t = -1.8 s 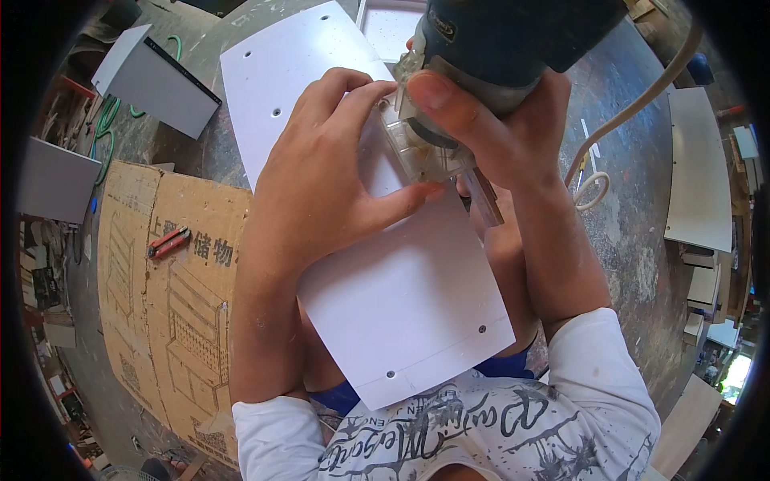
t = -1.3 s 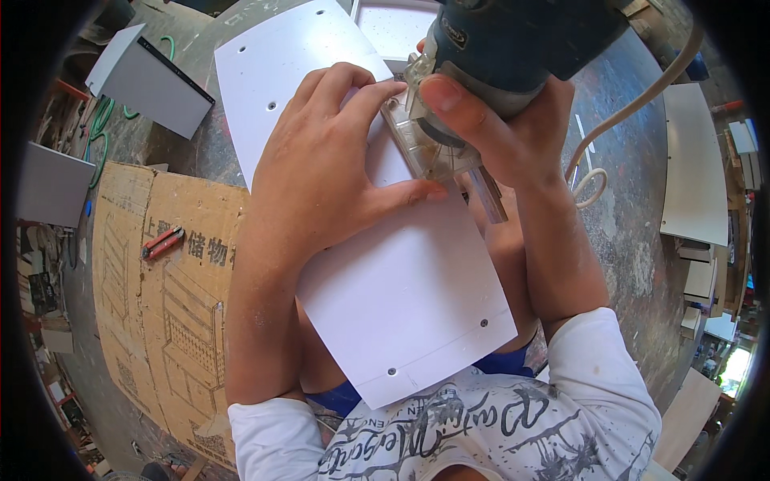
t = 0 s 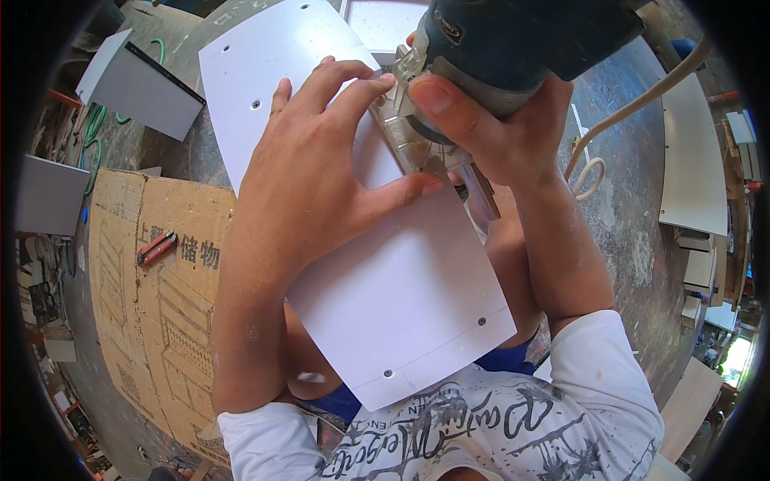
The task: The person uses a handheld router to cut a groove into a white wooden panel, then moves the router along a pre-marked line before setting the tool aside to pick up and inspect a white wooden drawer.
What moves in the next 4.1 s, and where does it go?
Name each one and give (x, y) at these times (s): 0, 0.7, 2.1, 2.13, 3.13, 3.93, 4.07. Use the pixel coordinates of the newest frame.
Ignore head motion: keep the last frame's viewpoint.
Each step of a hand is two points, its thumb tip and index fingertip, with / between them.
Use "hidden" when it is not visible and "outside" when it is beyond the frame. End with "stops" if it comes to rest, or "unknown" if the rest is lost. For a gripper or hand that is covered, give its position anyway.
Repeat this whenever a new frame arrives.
dark teal handheld router: (484, 66) (480, 70) (474, 72) (474, 73) (476, 74) (454, 76) (483, 73)
left hand: (423, 182)/(379, 82) (402, 178)/(372, 81) (392, 190)/(368, 72) (392, 190)/(369, 72) (389, 196)/(369, 74) stops
right hand: (415, 100)/(441, 32) (411, 103)/(431, 37) (388, 130)/(418, 53) (387, 130)/(415, 52) (379, 136)/(421, 42) (390, 140)/(457, 100) (374, 96)/(367, 42)

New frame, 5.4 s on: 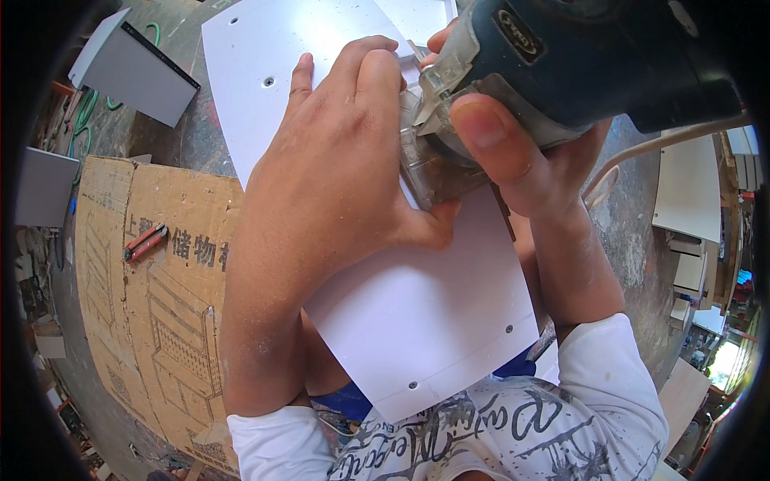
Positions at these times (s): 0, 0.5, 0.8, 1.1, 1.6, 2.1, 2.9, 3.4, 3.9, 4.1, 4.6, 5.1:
dark teal handheld router: (547, 78) (557, 85) (555, 84) (543, 72) (534, 54) (540, 35) (532, 35) (507, 29) (511, 23) (505, 18) (488, 10) (474, 39)
white wooden drawer with grooved front: (387, 216) (388, 216) (390, 217) (389, 216) (388, 212) (356, 169) (348, 152) (347, 158) (350, 156) (347, 154) (347, 155) (359, 167)
left hand: (423, 195)/(410, 69) (426, 196)/(406, 74) (422, 195)/(407, 80) (418, 190)/(414, 60) (407, 178)/(384, 51) outside (395, 93)/outside (388, 104)/outside (391, 98)/outside (386, 92)/outside (376, 69)/outside (404, 74)/outside
right hand: (425, 135)/(509, 28) (435, 132)/(507, 19) (438, 132)/(507, 18) (442, 102)/(507, 44) (441, 123)/(462, 26) (433, 120)/outside (446, 173)/outside (436, 117)/(453, 17) (447, 117)/outside (440, 97)/outside (436, 69)/outside (410, 37)/outside

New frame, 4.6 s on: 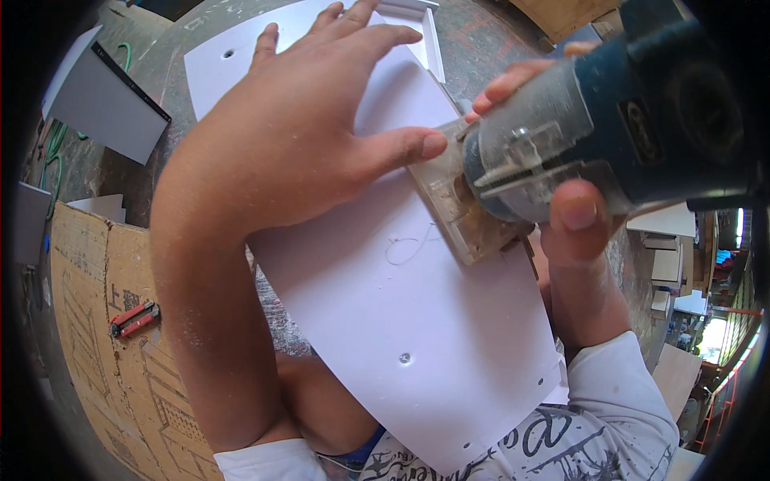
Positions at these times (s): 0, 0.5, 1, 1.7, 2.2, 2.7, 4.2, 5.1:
dark teal handheld router: (592, 130) (561, 148) (510, 186) (491, 171) (486, 163) (479, 157) (502, 171) (529, 124)
white wooden drawer with grooved front: (385, 240) (390, 246) (382, 241) (382, 238) (378, 235) (376, 236) (376, 233) (371, 230)
left hand: (421, 143)/(384, 34) (459, 157)/(413, 35) (439, 111)/(415, 12) (417, 104)/(426, 15) (415, 88)/(398, 15) (406, 91)/(398, 14) (392, 105)/(367, 8) (389, 104)/(376, 6)
right hand: (561, 220)/(567, 37) (511, 146)/(521, 72) (540, 124)/(524, 57) (519, 94)/(506, 39) (517, 90)/(500, 33) (513, 76)/(492, 24) (541, 113)/(508, 46) (505, 112)/(525, 19)

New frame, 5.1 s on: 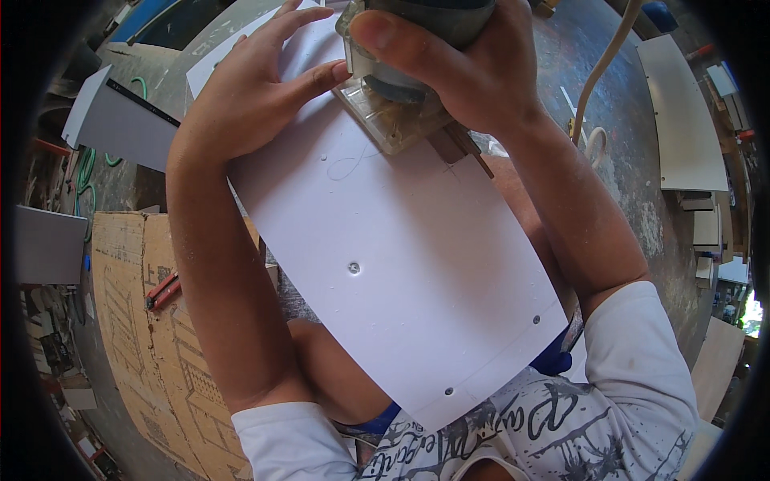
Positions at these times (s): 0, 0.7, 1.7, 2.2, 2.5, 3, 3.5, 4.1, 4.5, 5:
dark teal handheld router: (409, 36) outside outside (403, 20) (407, 24) (405, 20) (409, 19) (417, 20) (424, 20) (448, 19)
white wooden drawer with grooved front: (351, 180) (342, 174) (354, 172) (370, 196) (372, 195) (369, 192) (372, 192) (374, 190) (375, 190) (380, 189)
left hand: (336, 70)/(313, 2) (320, 37)/outside outside (372, 119)/(330, 78) (375, 122)/(331, 80) (375, 132)/(333, 83) (376, 129)/(333, 79) (384, 125)/(339, 77) (394, 125)/(346, 79) (441, 186)/(335, 44)
right hand: (362, 31)/outside (347, 54)/outside (334, 57)/outside (351, 36)/outside (352, 36)/outside (352, 37)/outside (357, 31)/outside (363, 28)/outside (369, 27)/outside (408, 1)/outside

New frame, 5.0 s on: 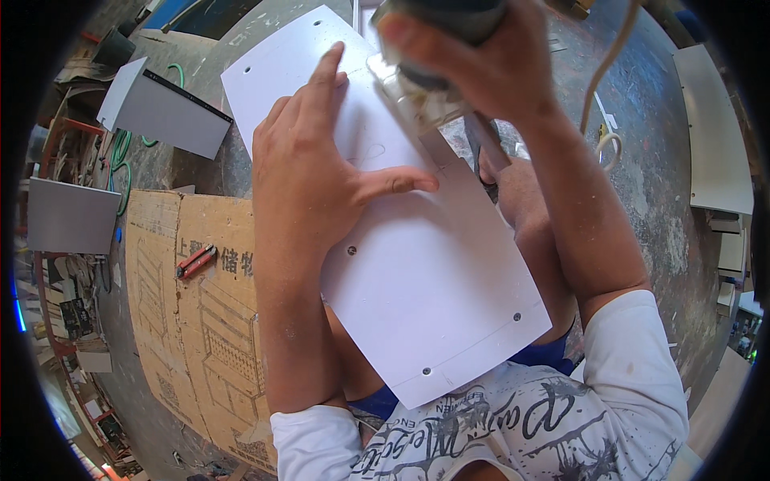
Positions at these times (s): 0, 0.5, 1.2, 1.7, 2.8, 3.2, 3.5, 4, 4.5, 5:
dark teal handheld router: (433, 34) (649, 56) (614, 206) hidden (584, 212) (603, 206) (599, 202) (600, 204) (660, 142) outside
white wooden drawer with grooved front: (373, 186) (372, 190) (388, 175) (388, 178) (394, 166) (366, 169) (363, 156) (371, 151) (387, 200) (387, 200)
left hand: (437, 184)/(343, 56) (418, 220)/(320, 73) (413, 219)/(332, 117) (422, 186)/(365, 160) (426, 154)/(373, 156) (437, 196)/(413, 194) (471, 159)/(401, 181) (450, 168)/(390, 157) (463, 128)/(484, 84) (500, 60)/outside
right hand: (393, 22)/outside (636, 43)/(642, 40) (639, 210)/(633, 206) unknown

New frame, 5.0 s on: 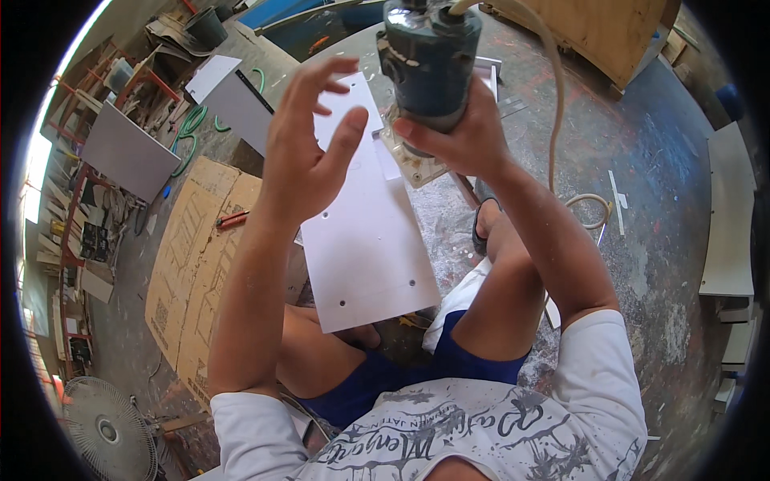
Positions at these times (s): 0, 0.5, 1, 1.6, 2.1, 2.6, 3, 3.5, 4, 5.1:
dark teal handheld router: (430, 78) (407, 103) (400, 106) (393, 99) (392, 103) (388, 106) (400, 120) (401, 117) (397, 120) (398, 130)
white wooden drawer with grooved front: (355, 198) (355, 198) (355, 198) (355, 198) (355, 198) (355, 198) (363, 206) stops
left hand: (368, 116)/(356, 67) (347, 151)/(356, 120) (342, 149)/(353, 115) (328, 69)/(325, 35) (355, 66)/(350, 41) (331, 126)/(326, 99) (388, 198)/(362, 138) (387, 198)/(364, 137) (384, 201)/(367, 142) (386, 214)/(369, 153)
right hand: (398, 132)/(417, 75) (372, 146)/(388, 103) (360, 152)/(387, 95) (358, 149)/(388, 94) (355, 152)/(387, 97) (354, 150)/(382, 97) (365, 145)/(381, 113) (372, 146)/(383, 114) (370, 152)/(388, 107) (367, 163)/(408, 92)

